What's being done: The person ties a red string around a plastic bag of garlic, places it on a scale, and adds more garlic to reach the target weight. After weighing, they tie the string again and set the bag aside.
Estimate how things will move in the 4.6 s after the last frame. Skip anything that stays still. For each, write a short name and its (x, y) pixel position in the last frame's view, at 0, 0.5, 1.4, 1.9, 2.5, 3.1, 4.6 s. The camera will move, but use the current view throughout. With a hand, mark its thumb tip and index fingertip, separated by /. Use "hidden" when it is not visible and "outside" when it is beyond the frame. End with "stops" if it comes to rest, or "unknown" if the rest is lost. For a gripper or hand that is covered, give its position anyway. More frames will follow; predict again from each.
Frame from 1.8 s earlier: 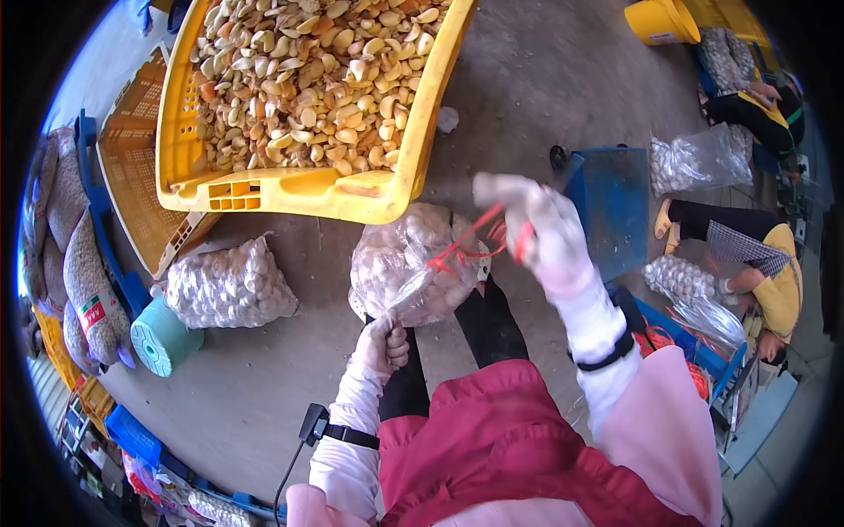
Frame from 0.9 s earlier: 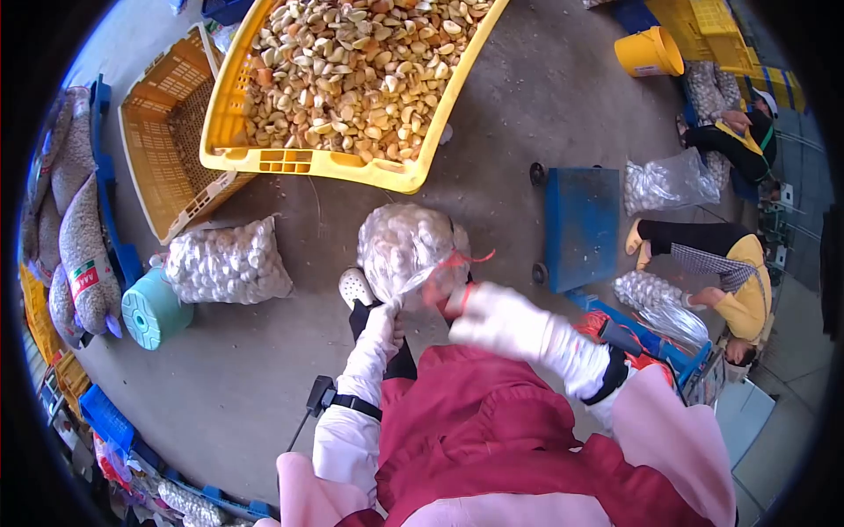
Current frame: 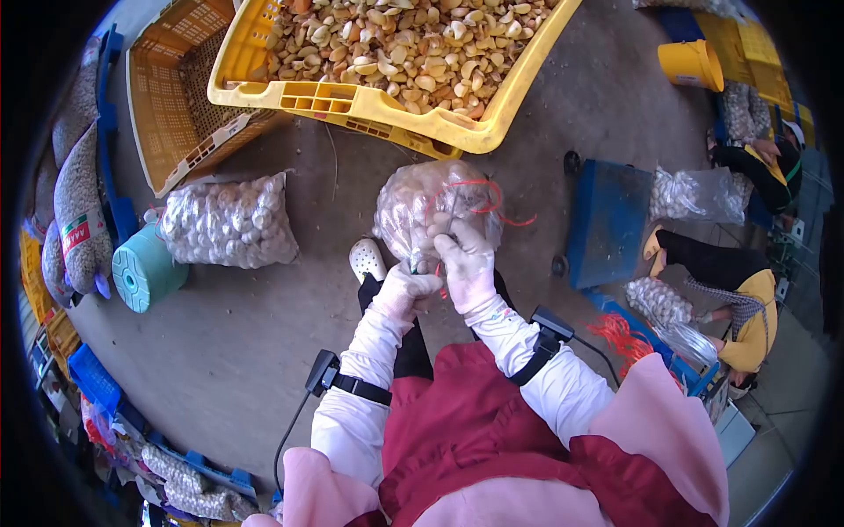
full clear plastic bag of garlic: (433, 211) (433, 214) (437, 208) (437, 199) (437, 194) (443, 213) (446, 204)
red plastic string: (485, 207) (497, 228) (489, 230) (487, 215) (487, 213) (458, 264) (453, 241)
long metal sewing needle: (478, 246) (466, 275) hidden hidden hidden (488, 258) (452, 197)
left hand: (439, 280)/(427, 270) (410, 243)/(411, 275) (418, 252)/(412, 279) (420, 244)/(424, 270) (419, 253)/(420, 268) (418, 242)/(416, 273) (418, 243)/(419, 274)
right hand: (437, 241)/(435, 222) (494, 294)/(483, 277) (467, 255)/(466, 256) (407, 216)/(406, 200) (410, 236)/(403, 223) (492, 266)/(483, 270) (466, 214)/(470, 203)

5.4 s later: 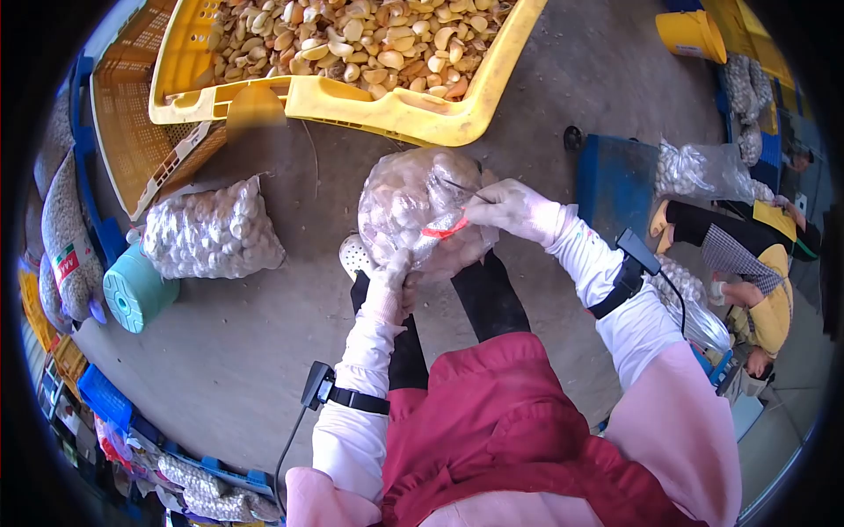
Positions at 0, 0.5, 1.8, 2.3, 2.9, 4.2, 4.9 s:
full clear plastic bag of garlic: (422, 211) (413, 202) (422, 209) (416, 210) (411, 211) (394, 216) (385, 212)
red plastic string: (444, 231) (484, 201) (486, 204) (457, 221) (447, 224) (439, 239) (417, 233)
long metal sewing needle: (459, 187) (428, 250) hidden hidden hidden (407, 287) (353, 295)
left hand: (403, 251)/(412, 274) (404, 249)/(409, 267) (404, 249)/(413, 268) (401, 252)/(408, 274) (404, 259)/(407, 285) (368, 286)/(364, 287) (399, 281)/(408, 286)
right hand: (474, 220)/(473, 223) (433, 239)/(438, 231) (570, 150)/(556, 128) (478, 214)/(482, 205) (425, 277)/(425, 273) (434, 296)/(431, 290) (395, 276)/(389, 266)

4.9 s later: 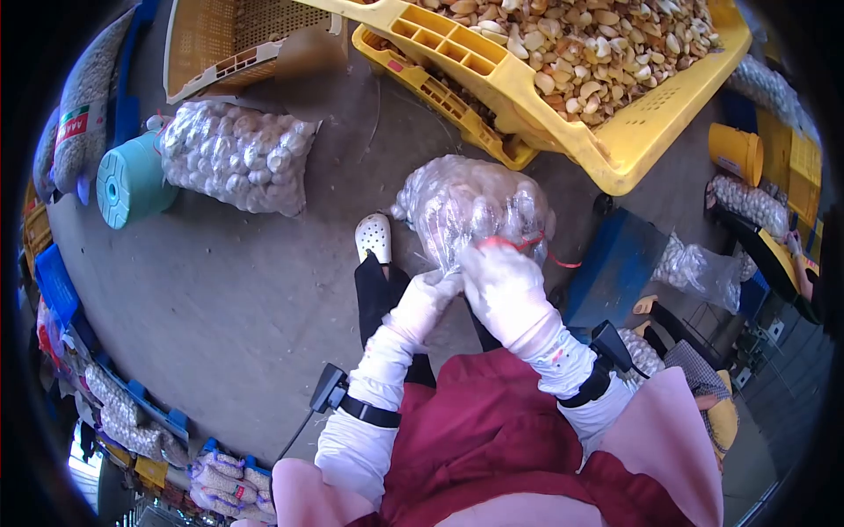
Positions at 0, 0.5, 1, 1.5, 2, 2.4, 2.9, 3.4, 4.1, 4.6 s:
full clear plastic bag of garlic: (472, 211) (471, 208) (492, 225) (495, 217) (480, 202) (488, 201) (494, 221) (498, 219) (489, 216) (486, 219)
red plastic string: (512, 244) (516, 254) (489, 304) (517, 242) (538, 240) (446, 254) (522, 292) (535, 245) (510, 252) (508, 259)
long metal sewing needle: (413, 277) (372, 269) hidden hidden hidden (464, 203) (556, 285) (525, 274) (484, 262) (509, 267)
left hand: (461, 280)/(465, 288) (456, 276)/(460, 274) (483, 275)/(478, 288) (477, 270)/(450, 281) (442, 270)/(436, 276) (463, 271)/(454, 278) (472, 268)/(468, 282) (471, 261)/(476, 283) (454, 251)/(462, 285) (468, 277)/(467, 286)
right hand: (472, 275)/(473, 264) (401, 280)/(393, 276) (461, 393)/(444, 383) (482, 299)/(480, 297) (429, 263)/(432, 255) (459, 229)/(455, 220) (574, 309)/(565, 298) (491, 283)/(492, 274) (489, 285)/(487, 283) (522, 303)/(529, 281)

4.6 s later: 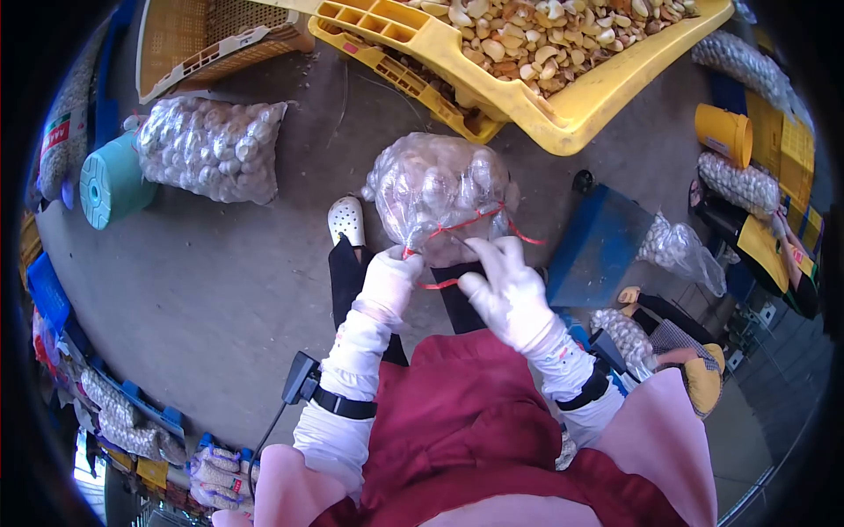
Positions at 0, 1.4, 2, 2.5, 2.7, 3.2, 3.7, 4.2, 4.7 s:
full clear plastic bag of garlic: (440, 192) (426, 176) (412, 188) (399, 182) (397, 175) (381, 190) (402, 189) (450, 208) (397, 228)
red plastic string: (455, 229) (491, 213) (395, 222) (413, 250) (381, 213) (423, 217) (434, 229) (452, 296) (452, 251)
long metal sewing needle: (456, 238) (336, 258) (377, 245) (410, 235) (363, 228) hidden hidden hidden hidden
left hand: (422, 252)/(424, 262) (419, 255)/(419, 252) (420, 255)/(421, 257) (415, 257)/(417, 256) (414, 256)/(417, 260) (416, 243)/(414, 258) (414, 249)/(416, 260) (408, 215)/(410, 234) (403, 239)/(416, 271)
right hand: (471, 275)/(479, 253) (360, 253)/(357, 246) (470, 294)/(472, 256) (428, 264)/(430, 256) (401, 236)/(401, 225) (453, 208)/(449, 181) (450, 237)/(449, 250) (471, 391)/(476, 385) (517, 239)/(518, 245)

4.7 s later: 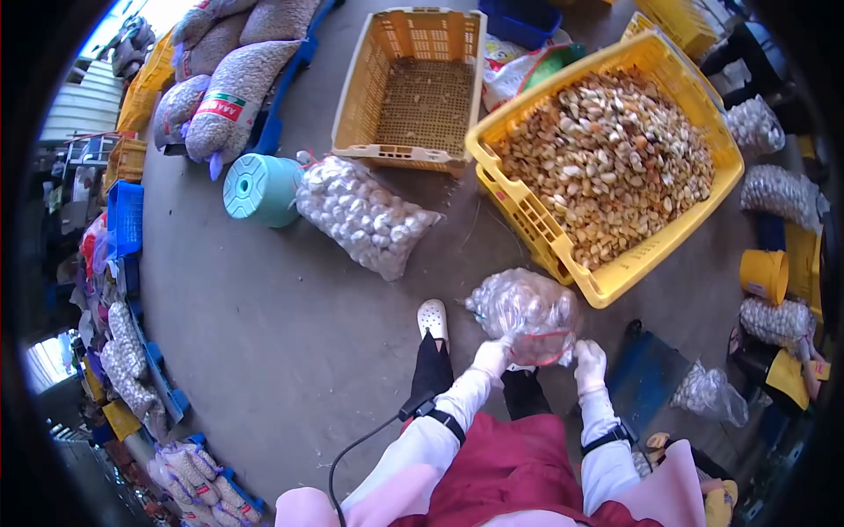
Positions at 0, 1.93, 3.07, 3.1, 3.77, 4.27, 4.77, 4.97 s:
full clear plastic bag of garlic: (525, 314) (541, 329) hidden hidden hidden hidden hidden hidden
long metal sewing needle: hidden (604, 452) hidden hidden hidden hidden hidden (765, 100)
left hand: (513, 329)/(512, 353) (542, 352)/(542, 349) (781, 296)/(778, 295) (784, 298)/(782, 298) (806, 214)/(800, 210) (780, 125)/(772, 120) (763, 114)/(760, 110) (770, 113)/(767, 112)
right hand: (578, 346)/(578, 350) (593, 465)/(582, 461) (731, 418)/(727, 414) (731, 416)/(726, 413) (812, 232)/(809, 225) (787, 147)/(786, 138) stops

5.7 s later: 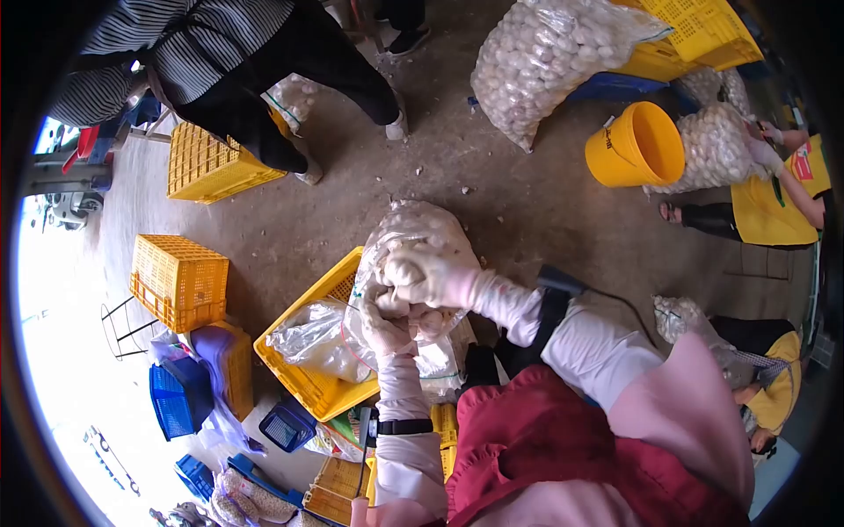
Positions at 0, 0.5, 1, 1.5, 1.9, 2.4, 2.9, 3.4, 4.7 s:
handful of garlic bulbs: (398, 285) (394, 301) (702, 310) (727, 383) (715, 343) hidden hidden hidden hidden
partly filled clear garlic bag: (692, 329) (692, 329) (692, 329) (692, 329) (692, 329) (705, 342) (696, 340) (710, 344) hidden
left hand: (371, 299)/(379, 286) (368, 306)/(386, 284) (683, 323)/(686, 320) (728, 377)/(724, 376) (719, 346)/(717, 341) (702, 353)/(698, 346) (710, 338)/(705, 334) (726, 316)/(725, 317) (426, 348)/(405, 335)
right hand: (401, 297)/(396, 264) (409, 317)/(403, 282) (701, 350)/(713, 318) (733, 382)/(730, 380) (716, 349)/(716, 343) (712, 360)/(710, 358) (701, 362)/(698, 360) (719, 370)/(716, 367) (433, 316)/(422, 305)

